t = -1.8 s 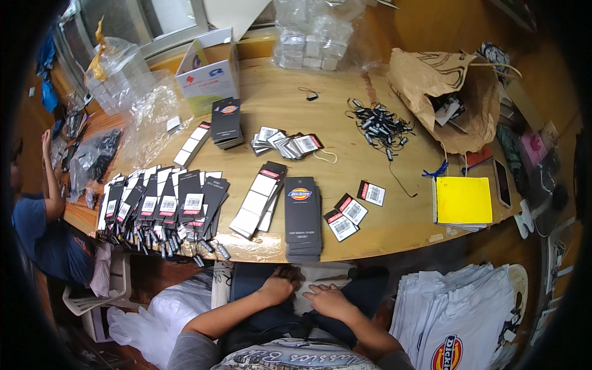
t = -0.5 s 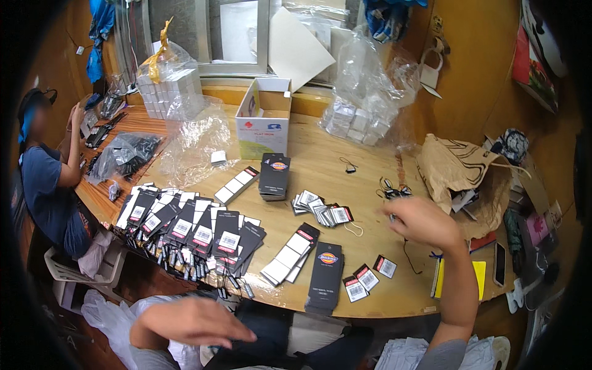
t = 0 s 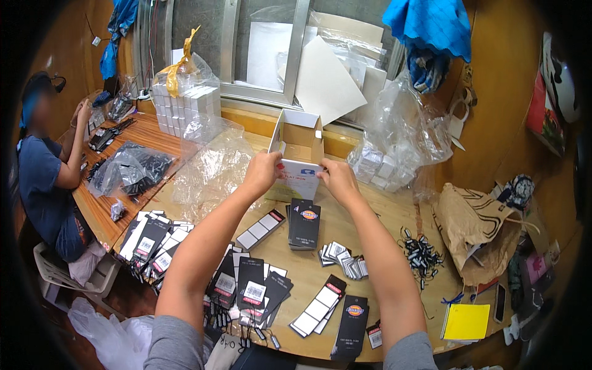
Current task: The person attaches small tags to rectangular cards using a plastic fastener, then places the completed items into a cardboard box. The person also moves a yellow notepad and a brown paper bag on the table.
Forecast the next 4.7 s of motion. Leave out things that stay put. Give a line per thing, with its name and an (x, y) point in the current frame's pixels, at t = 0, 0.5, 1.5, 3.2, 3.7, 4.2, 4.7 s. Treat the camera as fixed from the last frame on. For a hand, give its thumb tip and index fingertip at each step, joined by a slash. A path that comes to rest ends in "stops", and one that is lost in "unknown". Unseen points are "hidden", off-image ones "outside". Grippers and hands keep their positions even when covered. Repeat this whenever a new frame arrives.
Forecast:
white open-top printed carton: (296, 155) (305, 118) (293, 159) stops
left hand: (283, 177)/(284, 161) (278, 167)/(273, 164) (371, 170)/(406, 153) (400, 355)/(406, 344) (392, 359)/(402, 348) outside outside
right hand: (322, 175)/(324, 168) (327, 171)/(326, 166) (492, 303)/(490, 301) unknown

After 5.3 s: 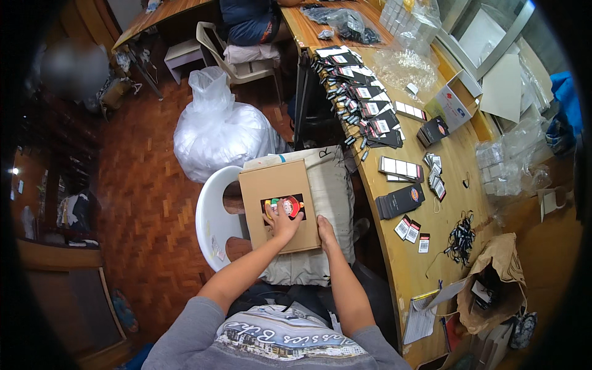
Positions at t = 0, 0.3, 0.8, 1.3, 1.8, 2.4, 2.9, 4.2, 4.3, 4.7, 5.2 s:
brown cardboard box with colorful sticker: (279, 207) (264, 211) (278, 210) (301, 204) (318, 199) (323, 194) (329, 197) (311, 207) (312, 206) (282, 210) (280, 228)
black plastic tray: hidden hidden hidden hidden hidden hidden hidden (324, 228) (320, 225) (232, 199) (260, 201)
left hand: (300, 215)/(278, 199) (293, 215)/(261, 203) (253, 218)/(246, 219) (266, 217)/(267, 214) (294, 215)/(291, 200) (304, 211)/(293, 192) (314, 201)/(299, 174) (317, 222)/(327, 216) (308, 223)/(316, 211) (238, 220)/(233, 190) (265, 245)/(236, 184)
right hand: (316, 217)/(315, 215) (299, 225)/(300, 221) (297, 235)/(314, 208) (270, 219)/(275, 192) (298, 208)/(301, 185) (305, 197)/(311, 173) (311, 199)/(320, 175) (358, 193)/(365, 151) (356, 194)/(363, 153) (282, 212)/(285, 170) (290, 201)/(290, 157)

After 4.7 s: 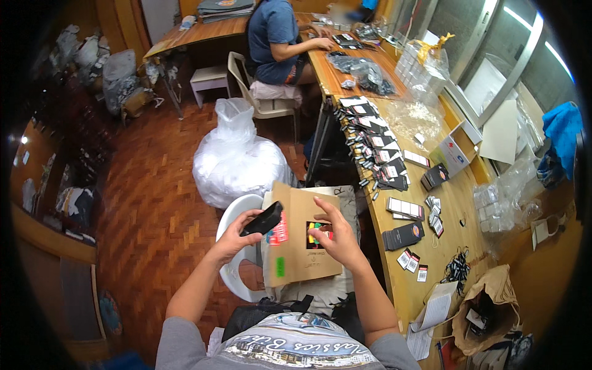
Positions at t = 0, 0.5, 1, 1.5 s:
brown cardboard box with colorful sticker: (303, 236) (299, 251) stops
black plastic tray: (263, 220) (298, 221) (318, 237) (288, 252)
left hand: (266, 239)/(263, 213) (296, 259)/(281, 205) (287, 256)/(274, 212) (265, 274)/(260, 218)
right hand: (309, 235)/(316, 200) (323, 223)/(325, 190) (327, 213)/(300, 202) (281, 225)/(264, 221)

